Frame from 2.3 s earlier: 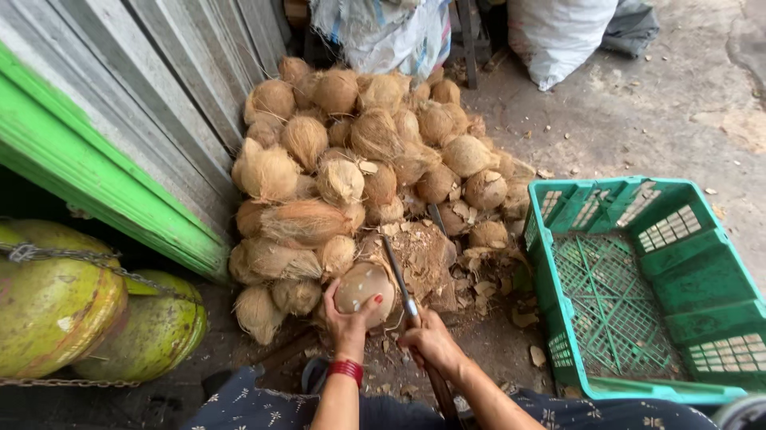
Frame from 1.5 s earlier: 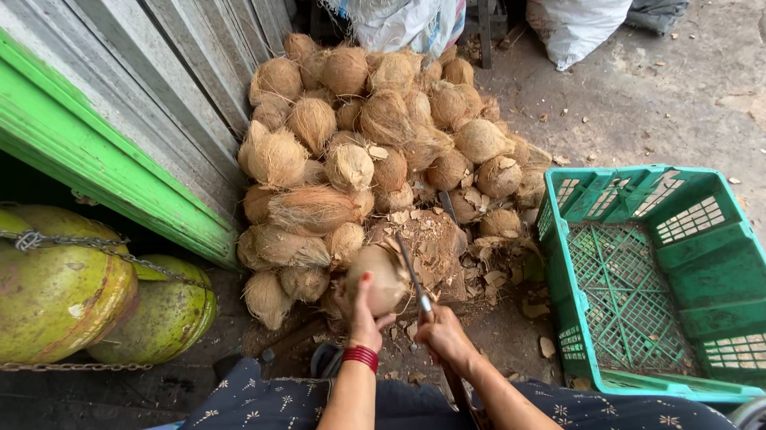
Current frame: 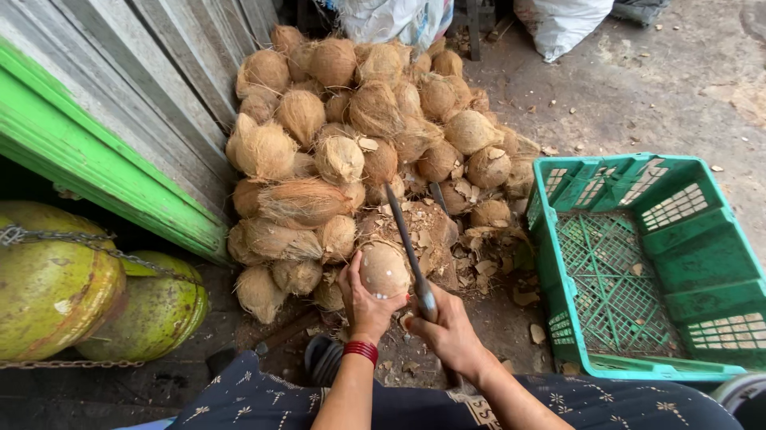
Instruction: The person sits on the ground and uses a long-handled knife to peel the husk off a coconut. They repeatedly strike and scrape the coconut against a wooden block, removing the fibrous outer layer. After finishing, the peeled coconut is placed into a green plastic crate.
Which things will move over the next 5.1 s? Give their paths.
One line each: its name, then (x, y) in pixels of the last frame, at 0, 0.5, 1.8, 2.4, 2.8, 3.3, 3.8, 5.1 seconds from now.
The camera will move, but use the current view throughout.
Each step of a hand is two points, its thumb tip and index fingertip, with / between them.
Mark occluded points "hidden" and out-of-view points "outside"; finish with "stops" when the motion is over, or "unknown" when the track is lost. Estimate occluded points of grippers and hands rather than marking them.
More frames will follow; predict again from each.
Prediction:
left hand: (406, 301)/(360, 254) (398, 299)/(354, 246) (399, 290)/(374, 247) (399, 294)/(371, 248) (400, 302)/(369, 246) (399, 299)/(375, 245) (392, 303)/(359, 252) (403, 300)/(370, 243)
right hand: (413, 324)/(420, 316) (418, 329)/(420, 320) (418, 322)/(418, 315) (418, 321)/(426, 314) (424, 328)/(429, 322) (431, 324)/(435, 316) (422, 327)/(426, 325) (415, 332)/(415, 323)

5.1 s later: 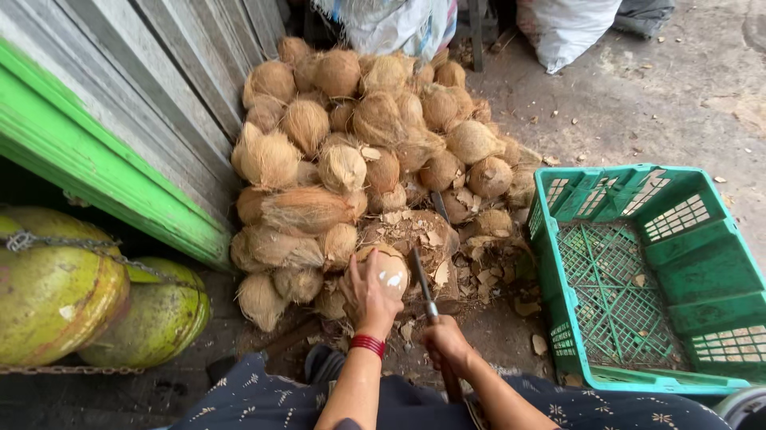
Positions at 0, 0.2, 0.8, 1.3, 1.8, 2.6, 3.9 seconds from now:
long-handled knife: (431, 309) (421, 302) (404, 316) (427, 298) (445, 290) (424, 305) (416, 301)
left hand: (405, 305)/(375, 247) (404, 298)/(361, 251) (401, 294)/(354, 262) (421, 301)/(372, 247) (404, 299)/(360, 245) (408, 295)/(373, 241) (407, 305)/(380, 246)
right hand: (417, 337)/(417, 328) (416, 330)/(421, 324) (413, 336)/(406, 322) (416, 330)/(423, 323) (433, 322)/(439, 319) (422, 330)/(426, 324) (421, 327)/(424, 319)

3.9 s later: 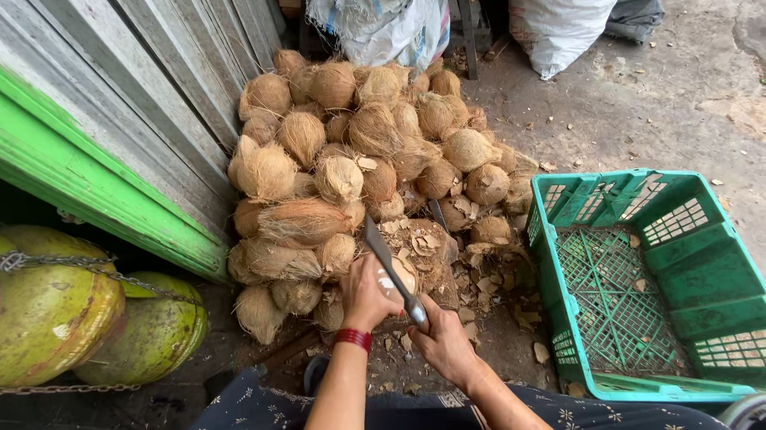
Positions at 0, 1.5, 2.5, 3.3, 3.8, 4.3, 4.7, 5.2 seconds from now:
smooth tan coconut with white spots: (390, 279) (380, 277) (374, 280) (381, 285) (378, 282) (371, 284) (376, 279) (366, 271)
long-handled knife: (413, 306) (424, 309) (418, 311) (433, 310) (434, 306) (426, 314) (423, 301) (416, 306)
left hand: (405, 310)/(376, 251) (400, 299)/(365, 246) (396, 298)/(356, 247) (385, 308)/(365, 245) (382, 302)/(367, 243) (396, 285)/(341, 259) (395, 307)/(367, 258) (387, 291)/(343, 268)

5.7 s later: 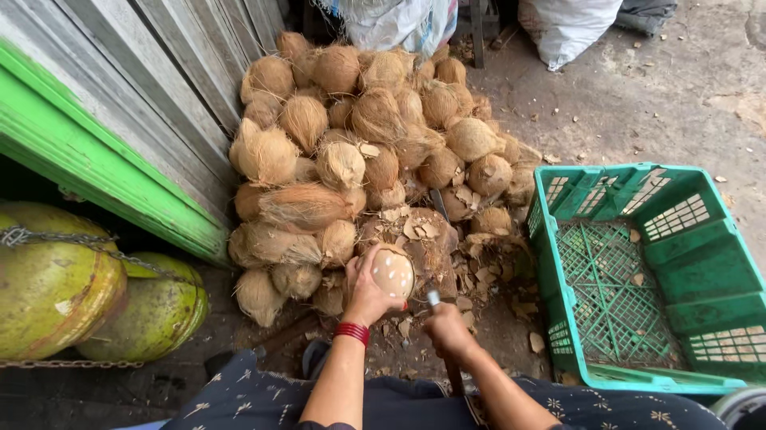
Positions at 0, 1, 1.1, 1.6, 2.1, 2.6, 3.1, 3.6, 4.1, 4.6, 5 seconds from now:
smooth tan coconut with white spots: (387, 274) (386, 274) (383, 271) (382, 280) (387, 282) (386, 278) (385, 280) (380, 277) (388, 276) (379, 284) (375, 286)
long-handled knife: (433, 299) (433, 313) (433, 308) (430, 310) (428, 316) (432, 302) (429, 304) (427, 296) (448, 278) (428, 320) (421, 319)
left hand: (405, 308)/(376, 247) (409, 299)/(366, 248) (405, 300)/(361, 254) (400, 310)/(372, 254) (398, 314)/(372, 253) (398, 310)/(370, 252) (403, 307)/(364, 253) (407, 289)/(350, 256) (413, 289)/(368, 254) (390, 291)/(354, 254) (395, 309)/(359, 259)
right hand: (425, 329)/(422, 321) (416, 339)/(422, 334) (421, 338)/(425, 337) (428, 336)/(434, 333) (424, 320)/(426, 322) (424, 323)/(431, 320) (418, 325)/(426, 320) (416, 327)/(421, 321) (435, 313)/(441, 312) (422, 351)/(426, 346) (419, 347)/(423, 342)

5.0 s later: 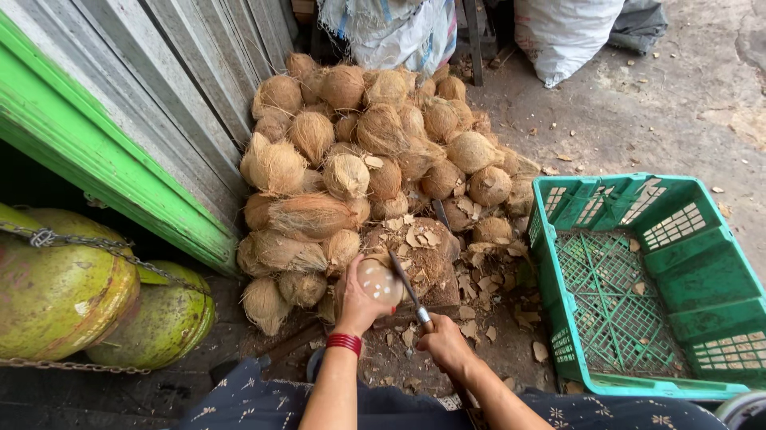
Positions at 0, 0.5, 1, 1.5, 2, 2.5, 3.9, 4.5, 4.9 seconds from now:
long-handled knife: (423, 315) (440, 293) (459, 299) (450, 295) (430, 305) (422, 308) (418, 306) (426, 300) (426, 305)
left hand: (397, 306)/(361, 257) (397, 299)/(371, 252) (400, 316)/(388, 257) (402, 310)/(392, 254) (399, 305)/(379, 254) (395, 304)/(365, 256) (400, 308)/(376, 248) (409, 296)/(370, 255) (404, 294)/(363, 257)
right hand: (420, 343)/(424, 338) (432, 325)/(434, 322) (440, 323)/(448, 321) (437, 323)/(442, 318) (423, 334)/(427, 328) (414, 332)/(418, 332) (427, 324)/(427, 319) (416, 330)/(423, 327) (419, 325)/(424, 321)

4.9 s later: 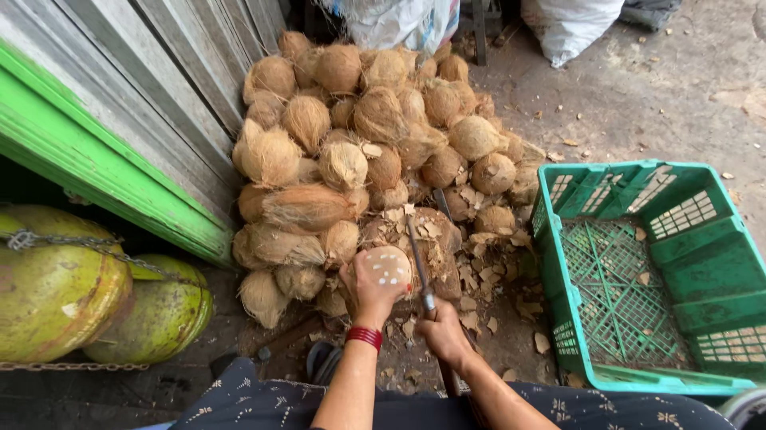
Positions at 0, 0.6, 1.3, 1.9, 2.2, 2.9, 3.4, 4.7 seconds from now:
long-handled knife: (427, 300) (424, 297) (449, 284) (416, 305) (441, 295) (432, 297) (420, 295) (429, 303)
left hand: (405, 288)/(363, 251) (405, 290)/(366, 251) (391, 297)/(367, 248) (392, 283)/(355, 246) (393, 284)/(349, 250) (392, 284)/(369, 238) (402, 269)/(356, 245) (395, 278)/(361, 240)
right hand: (420, 319)/(426, 316) (415, 329)/(422, 326) (441, 315)/(448, 315) (418, 323)/(417, 316) (433, 324)/(436, 320) (424, 326)/(430, 321) (414, 325)/(421, 320) (426, 329)/(429, 322)

